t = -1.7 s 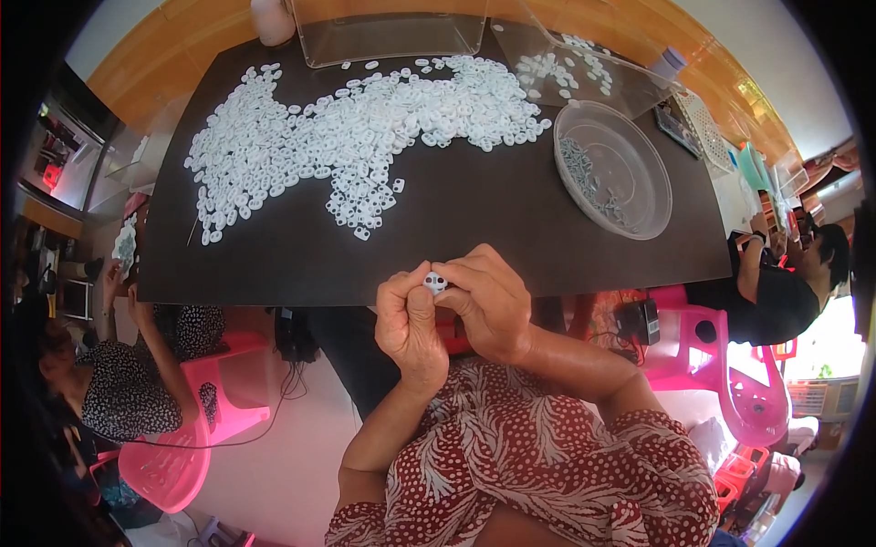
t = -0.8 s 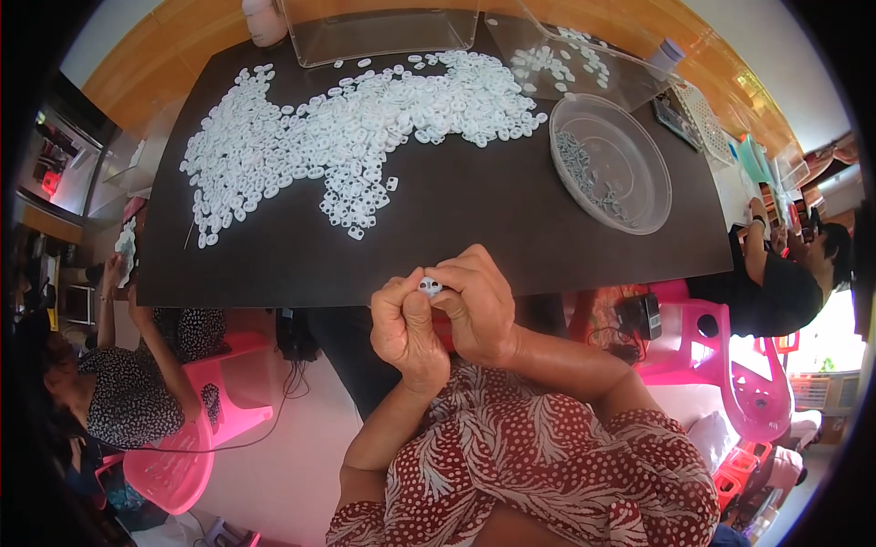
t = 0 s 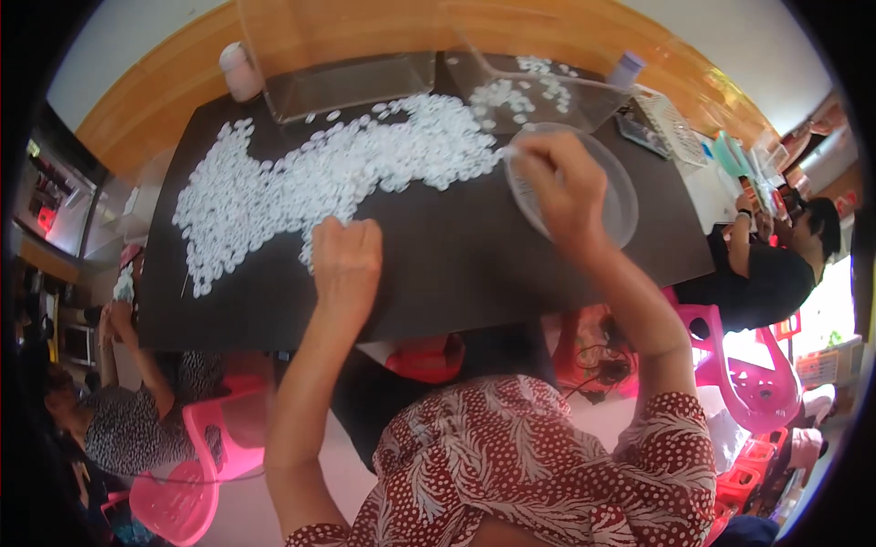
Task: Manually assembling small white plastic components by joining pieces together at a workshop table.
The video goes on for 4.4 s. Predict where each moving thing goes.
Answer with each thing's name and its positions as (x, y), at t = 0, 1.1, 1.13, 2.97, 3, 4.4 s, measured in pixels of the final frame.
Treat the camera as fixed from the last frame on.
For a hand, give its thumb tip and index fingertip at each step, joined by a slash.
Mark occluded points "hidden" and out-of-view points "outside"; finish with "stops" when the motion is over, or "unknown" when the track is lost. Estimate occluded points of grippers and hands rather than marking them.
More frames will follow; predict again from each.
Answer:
white plastic piece with holes: hidden (438, 251) (440, 252) (444, 285) (444, 286) (439, 281)
small metal spring pin: hidden hidden hidden (584, 223) (584, 224) (461, 276)
left hand: (368, 242)/(369, 241) (426, 252)/(424, 245) (428, 254)/(428, 245) (433, 288)/(432, 282) (433, 288)/(432, 282) (437, 283)/(436, 273)
right hand: (521, 159)/(525, 151) (573, 207)/(574, 204) (573, 201)/(575, 199) (595, 223)/(593, 219) (594, 227)/(592, 221) (472, 277)/(470, 268)

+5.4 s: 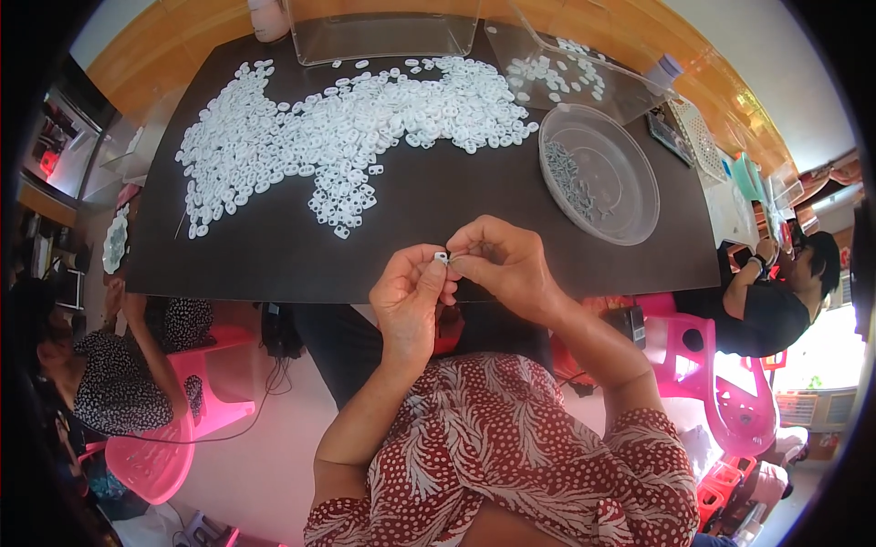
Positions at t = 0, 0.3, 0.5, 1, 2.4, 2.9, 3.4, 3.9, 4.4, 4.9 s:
white plastic piece with holes: (441, 257) (436, 258) (436, 259) (433, 260) (427, 261) (416, 251) stops
small metal spring pin: (450, 258) (446, 261) (444, 262) (442, 262) (435, 258) (428, 251) stops
white plastic piece with holes: hidden hidden hidden hidden hidden hidden (466, 159) (459, 157) (442, 153) (447, 161)
left hand: (439, 259)/(443, 249) (433, 260)/(438, 253) (432, 261)/(438, 256) (430, 262)/(436, 258) (428, 266)/(432, 255) (419, 257)/(420, 240) (417, 255)/(419, 234) unknown
right hand: (456, 260)/(455, 251) (454, 261)/(455, 249) (450, 263)/(451, 251) (451, 263)/(451, 252) (445, 261)/(448, 257) (453, 230)/(459, 229) (486, 162)/(481, 155) (467, 160)/(474, 159) (455, 158)/(457, 151) (454, 164)/(460, 155)

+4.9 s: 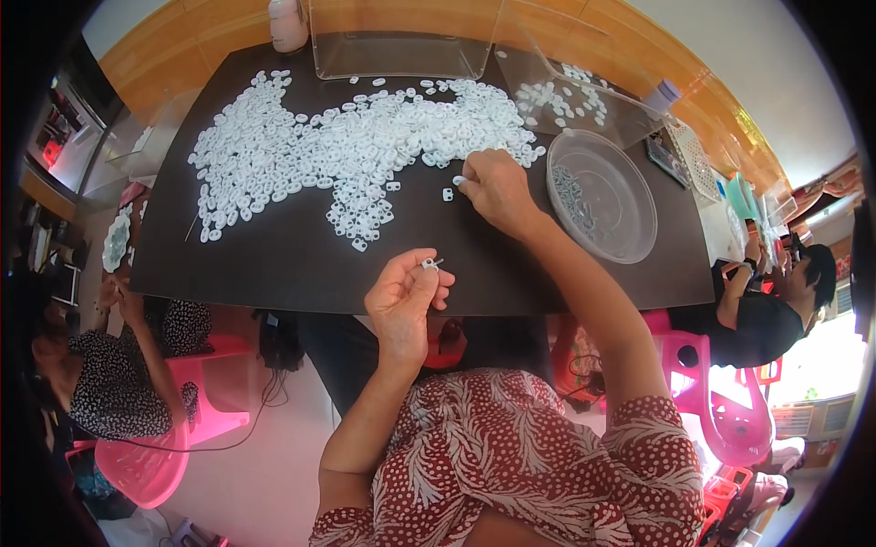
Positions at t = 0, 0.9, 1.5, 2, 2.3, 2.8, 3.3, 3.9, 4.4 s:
white plastic piece with holes: (428, 264) (434, 267) (431, 271) (430, 272) (430, 273) (429, 265) (435, 272) (437, 277) (435, 280)
white plastic piece with holes: (458, 181) (450, 252) (444, 256) (438, 265) (435, 267) (432, 262) (437, 271) stops
left hand: (430, 266)/(432, 251) (438, 269)/(436, 249) (438, 275)/(433, 254) (437, 275)/(433, 254) (434, 277)/(430, 253) (423, 265)/(424, 246) (424, 277)/(425, 252) (426, 280)/(426, 261) (426, 284)/(425, 264)
right hand: (465, 183)/(471, 176) (460, 251)/(452, 244) (456, 258)/(448, 248) (452, 261)/(443, 256) (450, 264)/(441, 262) (444, 280)/(437, 261) (449, 280)/(442, 260) (448, 291)/(444, 265) (446, 291)/(443, 265)

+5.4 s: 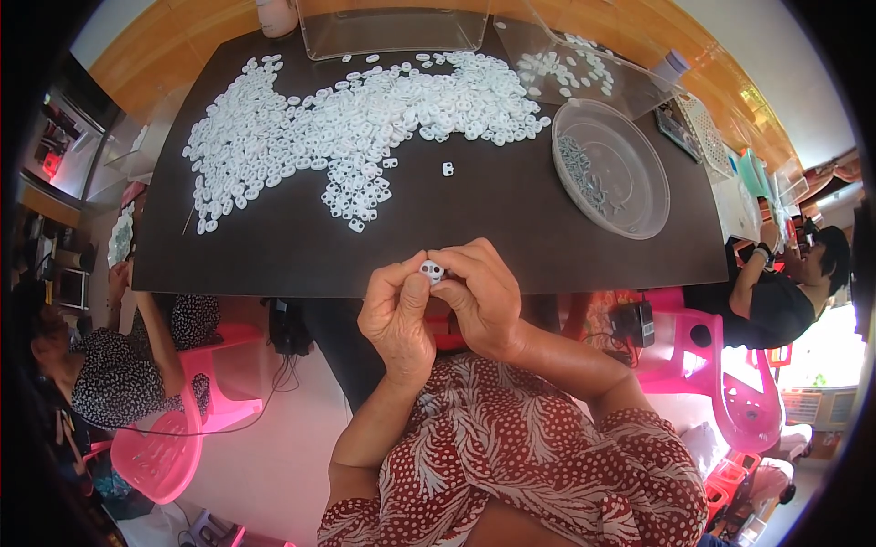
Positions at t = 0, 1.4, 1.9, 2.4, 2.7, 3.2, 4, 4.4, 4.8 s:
white plastic piece with holes: (431, 272) (593, 87) hidden hidden hidden hidden hidden hidden hidden
white plastic piece with holes: (431, 271) (593, 87) hidden hidden hidden hidden hidden hidden hidden
white plastic piece with holes: (448, 168) hidden hidden (471, 229) (470, 232) (464, 233) (453, 257) (445, 256) (445, 259)
small metal spring pin: hidden hidden hidden hidden hidden (552, 194) (462, 258) (453, 255) (453, 256)
left hand: (417, 277)/(418, 260) (439, 182)/(445, 175) (432, 179)/(440, 176) (464, 231)/(463, 229) (466, 232)/(466, 229) (464, 233)/(465, 228) (457, 260)/(458, 251) (451, 258)/(450, 252) (447, 259)/(446, 252)
right hand: (437, 282)/(439, 255) (605, 96)/(606, 89) (626, 52)/(627, 44) (610, 181)/(612, 181) (599, 178)/(603, 183) (561, 199)/(564, 191) (470, 257)/(474, 248) (459, 254)/(461, 246) (460, 255)/(458, 247)

